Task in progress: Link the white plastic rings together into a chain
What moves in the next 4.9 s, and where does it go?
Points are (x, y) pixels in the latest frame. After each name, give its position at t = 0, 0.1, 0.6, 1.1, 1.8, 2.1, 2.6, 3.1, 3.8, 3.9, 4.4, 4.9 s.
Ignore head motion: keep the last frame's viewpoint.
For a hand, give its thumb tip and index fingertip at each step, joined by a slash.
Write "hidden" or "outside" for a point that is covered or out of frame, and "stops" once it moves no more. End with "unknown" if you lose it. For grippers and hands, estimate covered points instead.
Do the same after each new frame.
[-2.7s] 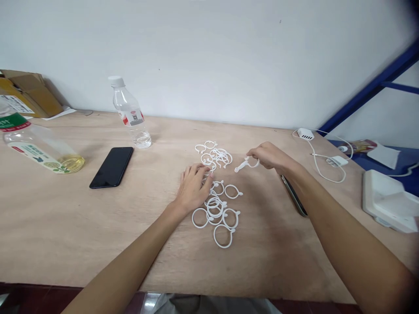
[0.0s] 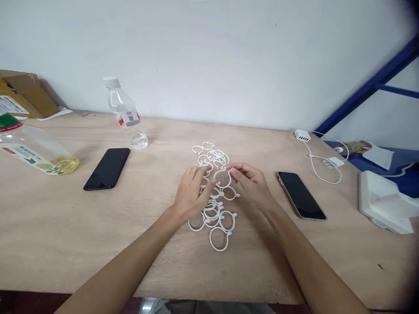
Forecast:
white plastic ring: (222, 179) (218, 181) (213, 186) (211, 184) (213, 192) (213, 192) hidden hidden hidden hidden hidden hidden
white plastic ring: hidden hidden hidden hidden (212, 169) (210, 174) (211, 180) (211, 185) (222, 197) (226, 203) (226, 203) hidden
white plastic ring: hidden hidden hidden hidden hidden hidden (204, 170) (204, 170) (204, 170) (205, 171) (210, 176) (213, 178)
left hand: (213, 179)/(214, 170) (213, 180)/(214, 178) (217, 185)/(213, 189) (216, 183)/(206, 193) (220, 191)/(218, 187) (206, 173)/(206, 181) (210, 181)/(205, 191) (213, 186)/(205, 196) (223, 195)/(222, 184) (213, 181)/(215, 177) (204, 172)/(205, 177) (214, 181)/(214, 182)
right hand: (230, 169)/(226, 170) (227, 172)/(222, 171) (219, 177)/(218, 172) (219, 177)/(216, 182) (211, 170)/(207, 170) (215, 181)/(211, 180) (217, 190)/(212, 193) (219, 180)/(215, 189) (215, 173)/(209, 168) (213, 172)/(209, 172) (220, 174)/(217, 175) (221, 171)/(218, 174)

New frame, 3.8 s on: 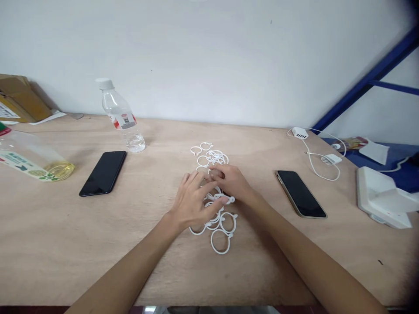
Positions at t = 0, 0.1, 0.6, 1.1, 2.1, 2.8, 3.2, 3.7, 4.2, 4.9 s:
white plastic ring: (202, 171) (203, 172) (209, 177) (213, 180) (210, 184) hidden hidden hidden hidden hidden
white plastic ring: (203, 160) (203, 160) (203, 160) (203, 160) (203, 160) (206, 160) (204, 172) (208, 178) (203, 179) (203, 182)
left hand: (223, 196)/(222, 186) (212, 182)/(215, 178) (204, 173)/(205, 178) (213, 183)/(213, 184) (213, 187)/(210, 190) (208, 177)/(209, 177) (199, 169)/(200, 168) (203, 172)/(204, 172) (207, 177)/(201, 190) (210, 180)/(208, 177)
right hand: (215, 173)/(208, 169) (213, 173)/(209, 173) (220, 175)/(217, 176) (221, 172)/(218, 175) (215, 164)/(210, 159) (208, 167)/(208, 166) (213, 180)/(204, 180) (216, 174)/(211, 177) (216, 176)/(206, 178) (222, 170)/(217, 163)

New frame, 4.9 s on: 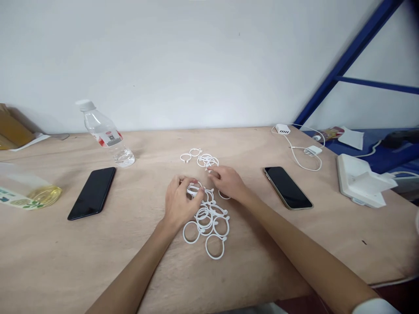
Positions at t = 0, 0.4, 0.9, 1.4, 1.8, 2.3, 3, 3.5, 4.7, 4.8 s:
white plastic ring: hidden hidden (213, 163) (220, 152) (195, 183) (195, 189) (194, 188) (194, 187) hidden hidden
left hand: (200, 187)/(198, 183) (202, 187)/(199, 179) (200, 185)/(198, 181) (199, 184)/(198, 182) (201, 187)/(196, 173) (202, 188)/(197, 187) (196, 184)/(198, 186) (196, 184)/(195, 196) (193, 180)/(196, 187) (194, 182)/(195, 190)
right hand: (211, 174)/(206, 169) (214, 171)/(210, 170) (217, 161)/(216, 162) (224, 152)/(224, 153) (200, 185)/(204, 190) (204, 184)/(206, 193) (204, 182)/(207, 193) (201, 181)/(204, 190) (199, 185)/(196, 192) (198, 187)/(195, 196)

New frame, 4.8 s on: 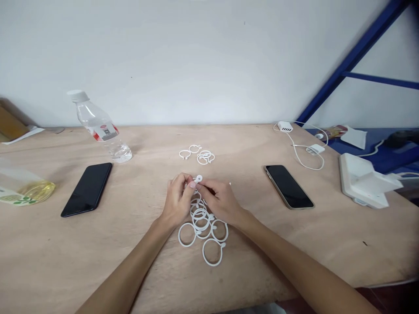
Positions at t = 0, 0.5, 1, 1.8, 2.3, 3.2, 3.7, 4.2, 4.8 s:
white plastic ring: (196, 182) (192, 184) (191, 178) (187, 179) (187, 179) hidden hidden hidden hidden
white plastic ring: hidden hidden hidden (208, 156) (214, 159) (199, 168) (195, 164) (194, 167) (192, 173)
left hand: (193, 179)/(194, 188) (198, 183)/(193, 194) (198, 177)/(190, 186) (184, 158)/(196, 167) (186, 159)/(195, 169) (192, 162)/(194, 170) (192, 162)/(193, 170) (195, 167)/(196, 177) (197, 171)/(194, 177)
right hand: (197, 185)/(194, 194) (203, 183)/(193, 185) (198, 169)/(197, 178) (212, 158)/(211, 159) (219, 159)/(217, 159) (197, 164)/(196, 170) (196, 159)/(195, 166) (195, 163)/(189, 167) (207, 154)/(203, 156)

